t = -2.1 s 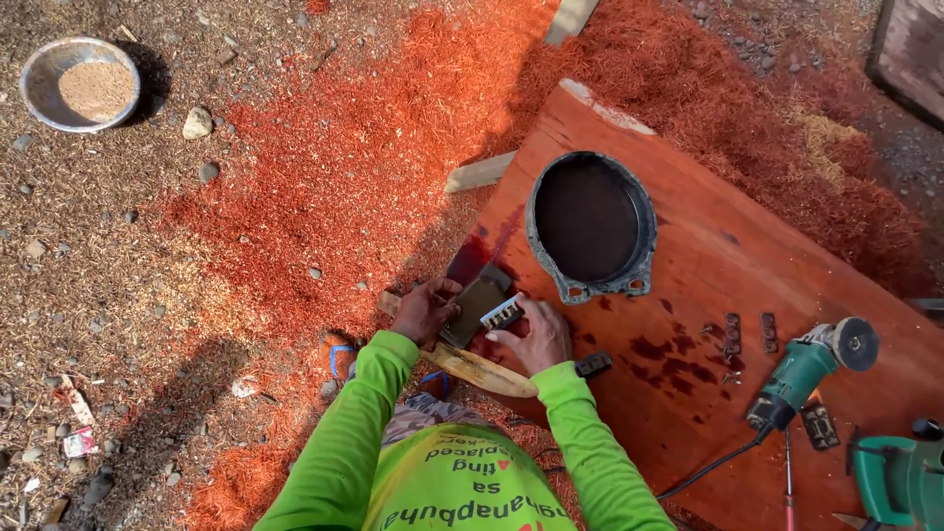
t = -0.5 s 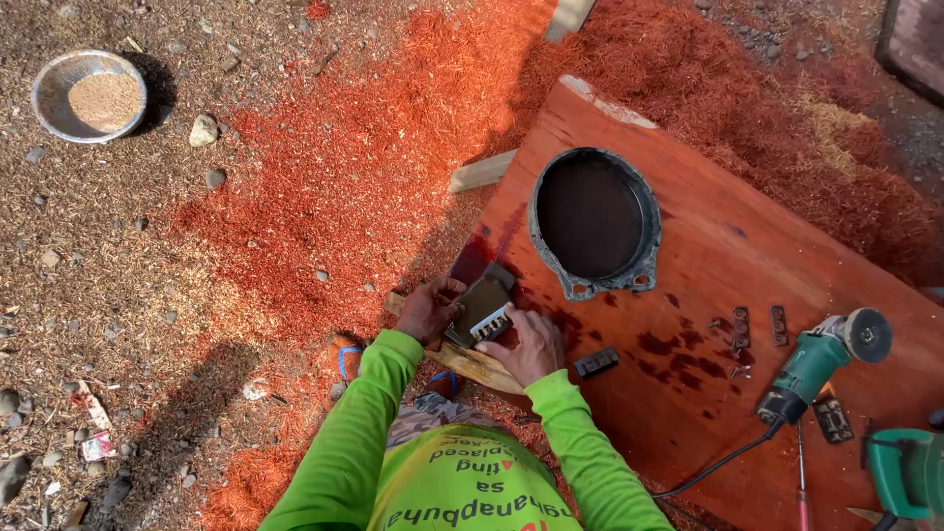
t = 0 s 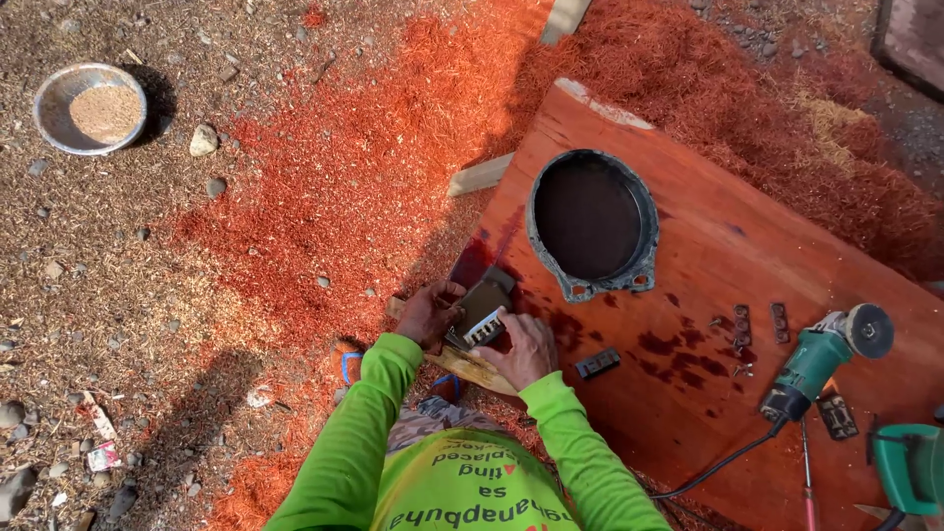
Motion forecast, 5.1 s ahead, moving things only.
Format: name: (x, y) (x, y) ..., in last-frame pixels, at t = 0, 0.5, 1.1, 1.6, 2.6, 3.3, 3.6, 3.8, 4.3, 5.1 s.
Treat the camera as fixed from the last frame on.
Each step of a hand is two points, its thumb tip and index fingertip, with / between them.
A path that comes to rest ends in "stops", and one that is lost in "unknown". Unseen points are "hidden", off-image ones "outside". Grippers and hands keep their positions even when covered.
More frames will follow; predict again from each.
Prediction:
planer blade in sharpening holder: (485, 329) (483, 325) (492, 327) (494, 323) (496, 323) (494, 320) (492, 323) (503, 316) stops
right hand: (477, 355)/(499, 310) (471, 352)/(496, 309) (478, 352)/(506, 311) (479, 347)/(508, 308) (479, 345)/(509, 307) (479, 344)/(508, 303) (478, 350)/(505, 307) (486, 338)/(517, 303) stops

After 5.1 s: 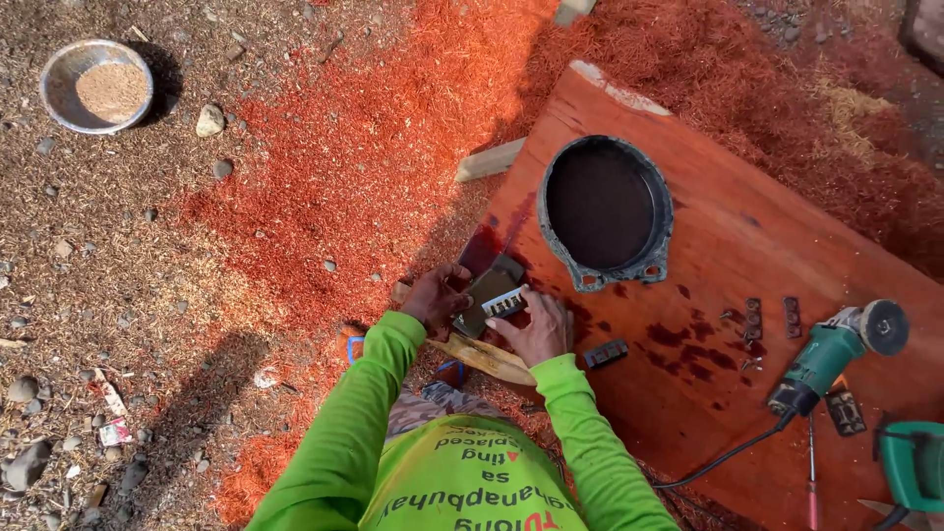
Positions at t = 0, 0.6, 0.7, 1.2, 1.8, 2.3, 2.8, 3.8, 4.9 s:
planer blade in sharpening holder: (506, 302) (522, 296) (538, 298) (556, 357) (539, 357) (531, 362) (506, 315) (540, 305) (617, 348)
left hand: (464, 286)/(467, 273) (465, 278)/(468, 266) (473, 301)/(472, 275) (511, 324)/(508, 340) (532, 374)/(530, 366) (511, 367)/(529, 358) (477, 338)/(478, 318) (482, 335)/(476, 320) (460, 328)/(467, 312)
right hand: (488, 326)/(522, 289) (503, 317)/(539, 284) (519, 314)/(557, 287) (597, 354)/(543, 363) (527, 390)/(567, 337) (516, 390)/(548, 336) (484, 334)/(529, 302) (518, 313)/(565, 304) (658, 355)/(597, 348)

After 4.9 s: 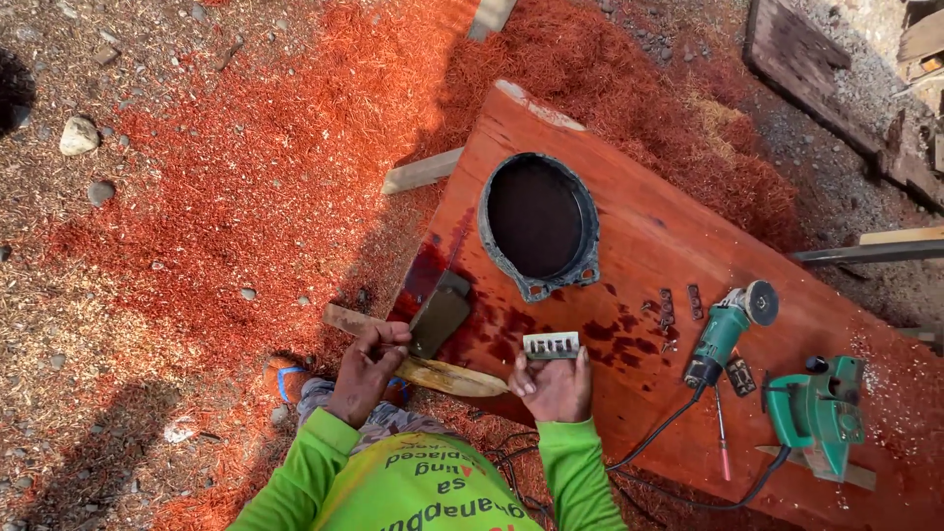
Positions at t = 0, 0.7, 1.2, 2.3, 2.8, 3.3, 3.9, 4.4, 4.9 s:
planer blade in sharpening holder: (550, 345) (504, 391) (501, 394) (491, 400) (490, 399) (484, 398) (479, 400) (488, 398) (510, 410)
left hand: (404, 349)/(408, 332) (486, 386)/(503, 379) (484, 390)/(499, 385) (478, 388)/(488, 385) (478, 385)/(485, 382) (476, 381)/(487, 383) (470, 386)/(481, 383) (488, 398)/(496, 381) (497, 405)/(509, 405)
right hand: (585, 346)/(534, 348) (533, 365)/(459, 368) (532, 367)/(461, 370) (522, 374)/(457, 372) (522, 370)/(458, 371) (516, 369)/(455, 362) (507, 368)/(452, 361) (516, 371)/(465, 373) (545, 395)/(481, 379)

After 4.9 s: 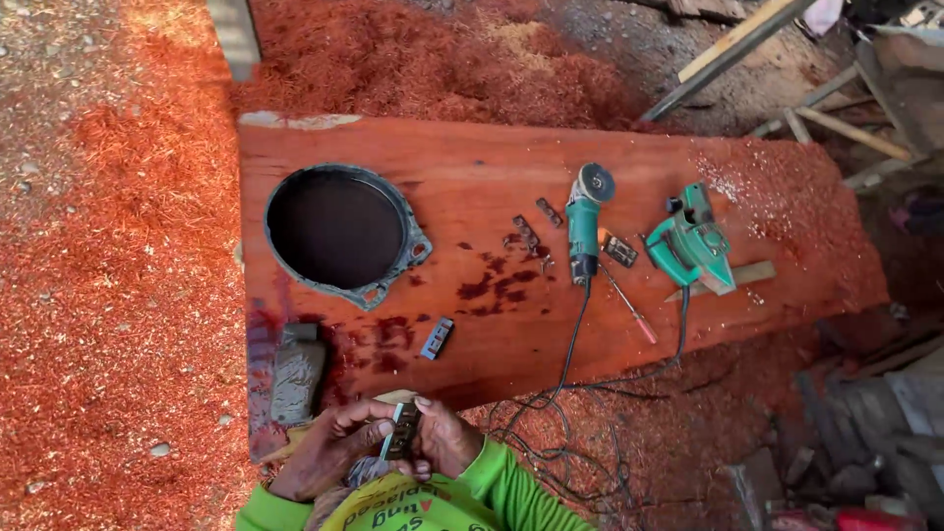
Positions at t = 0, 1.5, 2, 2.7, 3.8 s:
planer blade in sharpening holder: (401, 431) (391, 469) (372, 484) (343, 499) (409, 362)
olive-brown whetstone: (297, 381) (297, 381) (297, 381) (297, 381) (322, 407)
left hand: (388, 433)/(405, 424) (359, 493)/(357, 478) (358, 497)/(364, 494) (323, 496)/(335, 487) (334, 435)/(323, 426)
right hand: (417, 401)/(361, 417) (432, 451)/(386, 462) (411, 461)/(359, 461) (384, 484)/(345, 489) (391, 376)/(425, 354)

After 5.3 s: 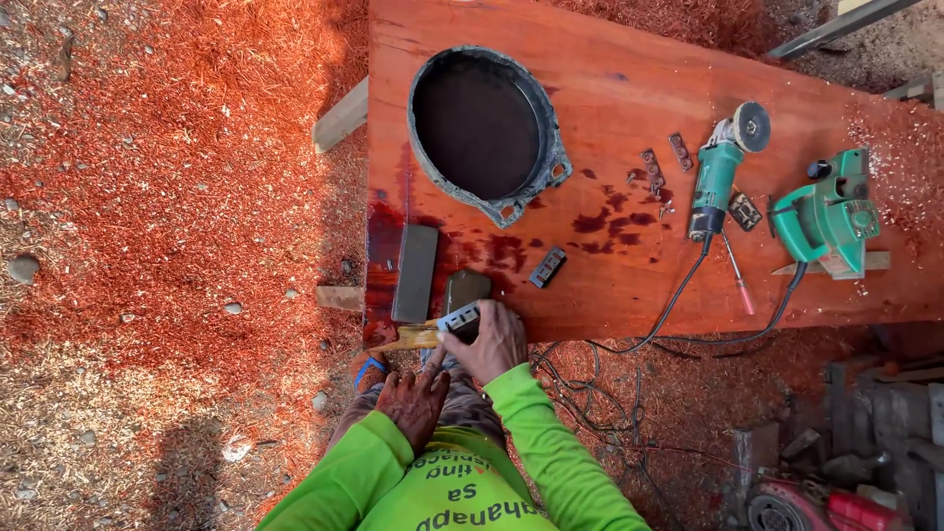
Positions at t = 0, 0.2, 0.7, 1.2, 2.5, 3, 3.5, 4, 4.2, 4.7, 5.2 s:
planer blade in sharpening holder: (460, 319) (510, 286) (457, 319) (486, 306) (453, 315) (493, 294) (495, 288) (467, 311) (497, 288) (467, 314) (513, 279)
left hand: (437, 393)/(436, 376) (437, 391)/(430, 385) (429, 401)/(433, 382) (430, 397)/(423, 397) stops
right hand: (445, 334)/(479, 311) (490, 297)/(529, 280) (435, 336)/(475, 309) (467, 312)/(501, 304) (440, 330)/(474, 312) (474, 303)/(512, 280) (473, 301)/(510, 287) (449, 327)/(487, 308) (479, 298)/(517, 280) (453, 326)/(487, 310) (493, 288)/(532, 275)

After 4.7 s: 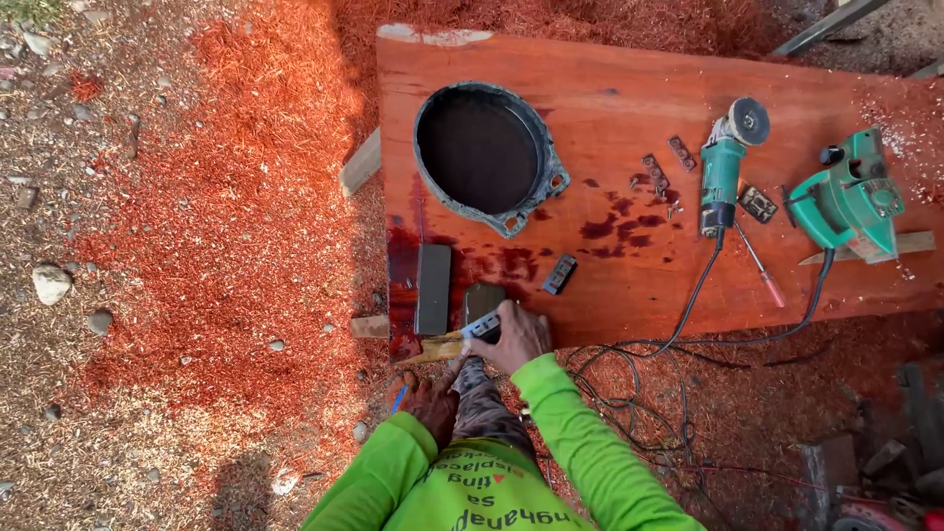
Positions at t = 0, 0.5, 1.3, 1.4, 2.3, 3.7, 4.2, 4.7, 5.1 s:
planer blade in sharpening holder: (482, 326) (525, 290) (487, 321) (479, 332) (534, 284) (497, 360) (490, 326) (488, 338) (496, 301)
left hand: (447, 411)/(443, 411) (445, 409)/(445, 411) (448, 414)/(442, 411) (450, 410)/(445, 408) (462, 408)/(464, 392) (487, 367)/(491, 355) (466, 378)/(453, 357) (470, 386)/(454, 364) (446, 414)/(437, 396)
right hand: (469, 339)/(501, 321) (506, 300)/(543, 286) (472, 334)/(504, 315) (468, 347)/(499, 322) (519, 292)/(552, 278) (502, 390)/(500, 329) (501, 349)/(492, 302) (500, 362)/(486, 316) (503, 337)/(496, 290)

